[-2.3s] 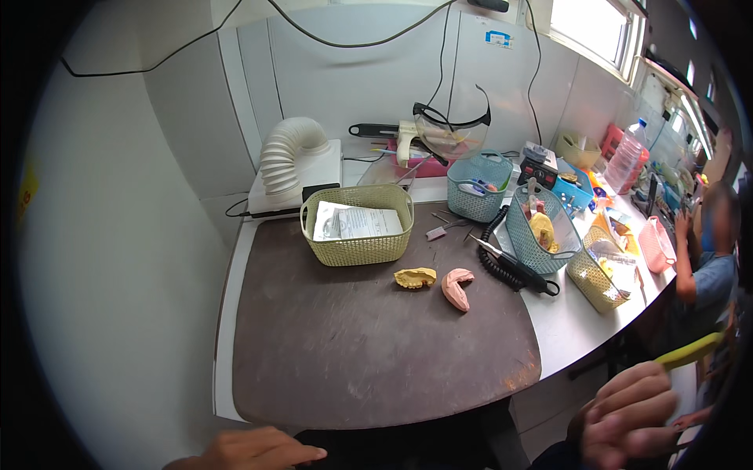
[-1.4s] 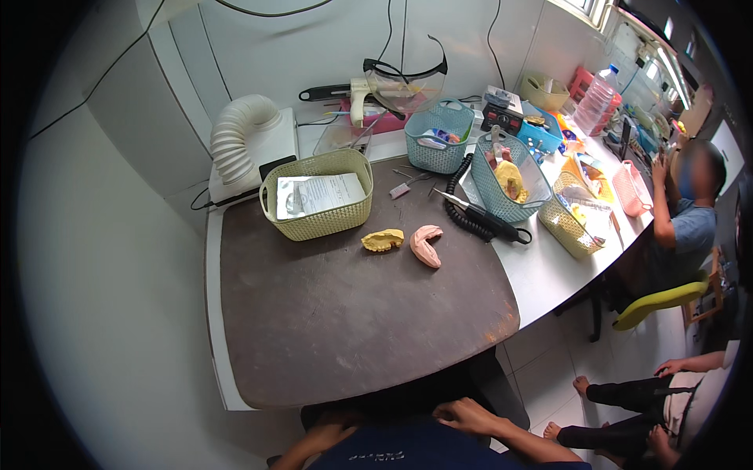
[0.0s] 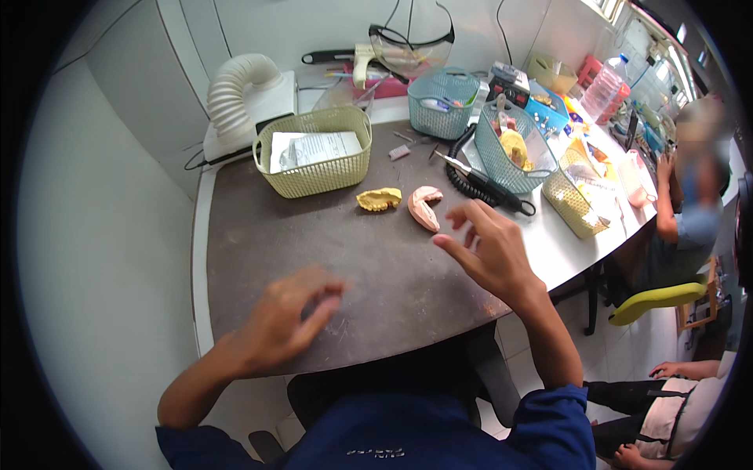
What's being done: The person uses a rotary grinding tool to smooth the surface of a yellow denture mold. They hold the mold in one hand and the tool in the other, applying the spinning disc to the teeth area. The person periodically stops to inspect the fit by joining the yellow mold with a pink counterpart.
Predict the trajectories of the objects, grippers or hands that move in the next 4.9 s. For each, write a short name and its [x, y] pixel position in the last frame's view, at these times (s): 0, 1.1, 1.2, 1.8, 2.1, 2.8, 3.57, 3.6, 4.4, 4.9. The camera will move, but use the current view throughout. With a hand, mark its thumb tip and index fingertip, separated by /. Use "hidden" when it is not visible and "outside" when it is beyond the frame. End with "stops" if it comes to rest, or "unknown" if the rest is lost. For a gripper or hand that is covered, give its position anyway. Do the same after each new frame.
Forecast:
pink denture mold: [421, 207] [421, 207] [403, 178] [409, 197] [401, 192] [400, 187] [399, 196] stops
left hand: [332, 311]/[342, 284] [377, 218]/[379, 203] [379, 223]/[379, 204] [383, 211]/[373, 173] [381, 205]/[373, 177] [374, 201]/[380, 180] [378, 210]/[382, 193] [378, 210]/[382, 193] [380, 213]/[380, 195] [386, 227]/[377, 201]
right hand: [439, 241]/[454, 220] [435, 181]/[436, 159] [418, 198]/[415, 172] [417, 218]/[410, 172] [407, 203]/[405, 173] [401, 221]/[410, 165] [402, 229]/[407, 176] [402, 229]/[408, 177] [402, 231]/[406, 174] [406, 221]/[404, 175]

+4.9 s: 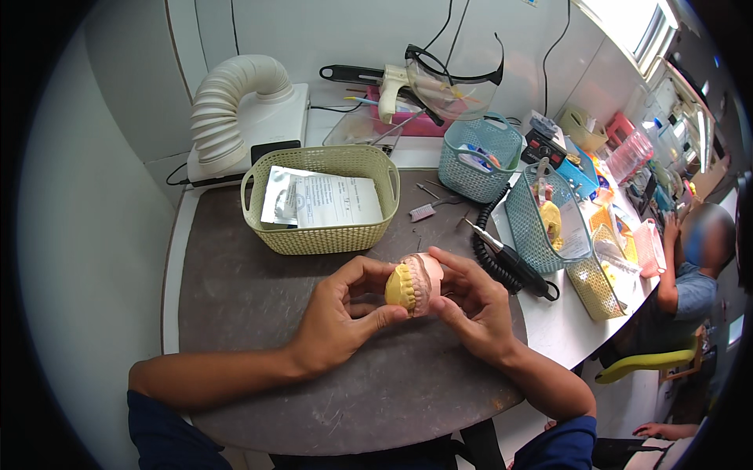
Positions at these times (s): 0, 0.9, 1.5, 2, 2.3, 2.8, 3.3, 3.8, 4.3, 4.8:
yellow denture mold: [400, 288] [401, 292] [401, 296] [399, 293] [397, 295] [395, 295] [371, 287] [347, 284] [341, 288] [327, 286]
black rotary grinding tool: [513, 261] [513, 261] [513, 261] [513, 261] [513, 261] [513, 261] [513, 261] [487, 233] [492, 247] [487, 251]
left hand: [406, 313]/[397, 276] [402, 313]/[401, 276] [403, 309]/[397, 275] [402, 309]/[395, 271] [404, 308]/[392, 270] [403, 310]/[391, 271] [380, 296]/[372, 263] [342, 288]/[347, 255] [344, 286]/[347, 256] [328, 282]/[331, 254]
right hand: [429, 305]/[434, 249] [431, 311]/[439, 254] [430, 309]/[433, 257] [429, 313]/[434, 254] [427, 316]/[430, 256] [427, 315]/[427, 256] [430, 304]/[436, 249] [485, 240]/[495, 234] [471, 233]/[476, 218] [460, 235]/[466, 226]

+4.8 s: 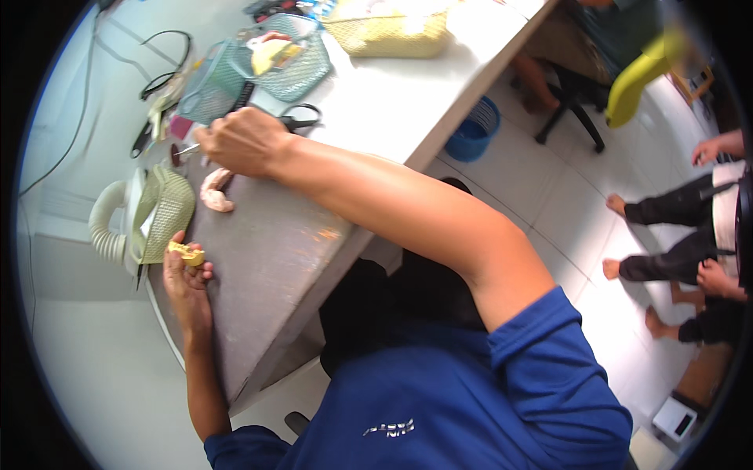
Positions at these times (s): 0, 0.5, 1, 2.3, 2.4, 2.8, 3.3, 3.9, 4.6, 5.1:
yellow denture mold: [186, 251] [190, 254] [186, 245] [204, 236] [216, 179] [324, 189] [197, 244] [195, 248] [191, 253] hidden
black rotary grinding tool: [231, 135] [224, 159] [220, 159] outside outside [612, 10] [137, 141] [249, 202] [248, 209] [249, 209]
left hand: [171, 251]/[182, 233] [178, 254]/[186, 237] [180, 254]/[179, 230] [200, 245]/[218, 218] [208, 198]/[226, 163] [309, 209]/[345, 208] [192, 251]/[199, 232] [188, 257]/[203, 232] [185, 261]/[198, 238] unknown
right hand: [216, 147]/[218, 136] [223, 170]/[223, 151] [225, 163]/[215, 156] unknown

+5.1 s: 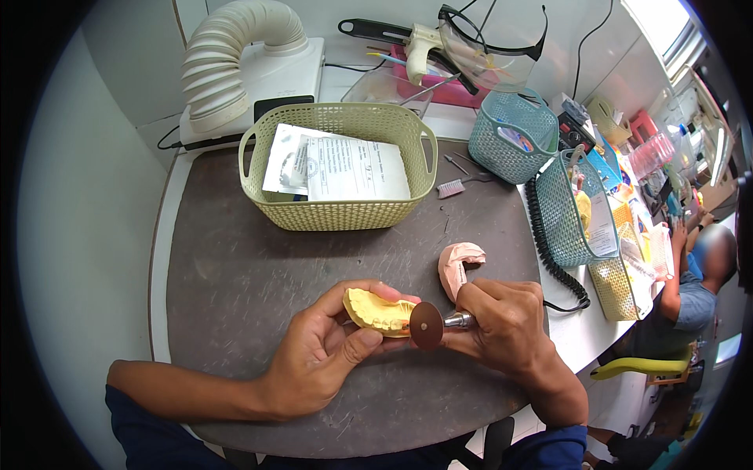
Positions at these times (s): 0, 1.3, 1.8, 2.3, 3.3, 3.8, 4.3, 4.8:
right hand: [421, 338]/[472, 314] [421, 341]/[457, 291] [419, 341]/[459, 295] [418, 343]/[455, 287] [420, 338]/[472, 317] stops

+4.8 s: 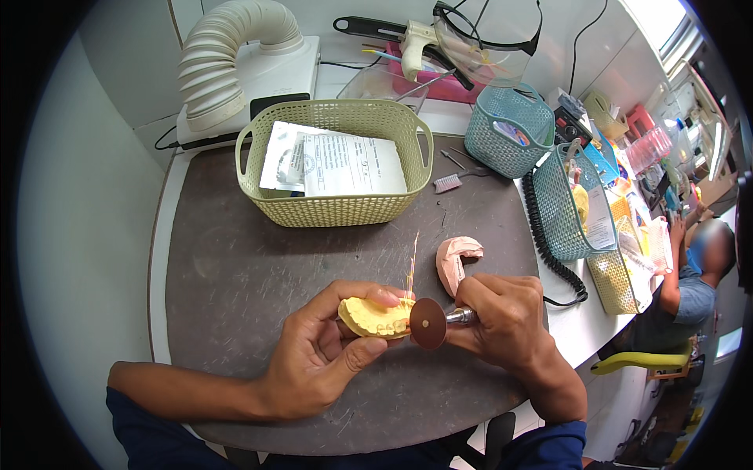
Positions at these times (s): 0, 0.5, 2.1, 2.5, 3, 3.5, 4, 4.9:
left hand: [385, 344]/[391, 299] [386, 342]/[392, 296] [395, 356]/[385, 305] [395, 359]/[384, 310] [394, 360]/[386, 313] [394, 360]/[386, 313] [383, 325]/[386, 269] [380, 321]/[390, 278]

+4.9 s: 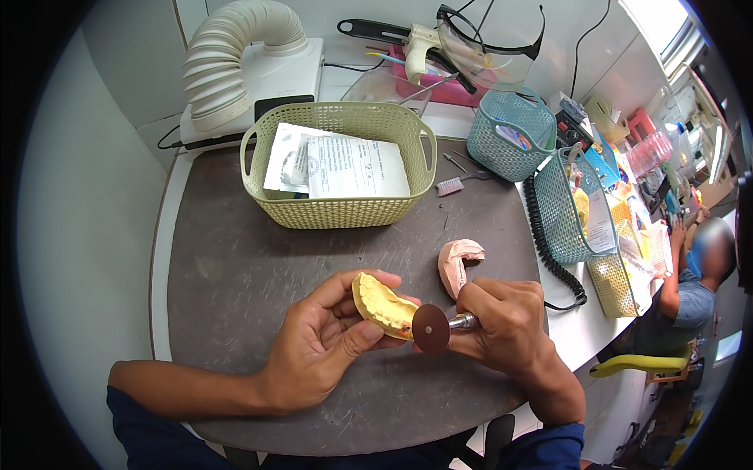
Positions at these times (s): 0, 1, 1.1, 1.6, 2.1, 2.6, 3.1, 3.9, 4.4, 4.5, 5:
yellow denture mold: [384, 307] [383, 309] [383, 310] [383, 311] [383, 313] [382, 316] [382, 318] [382, 321] stops

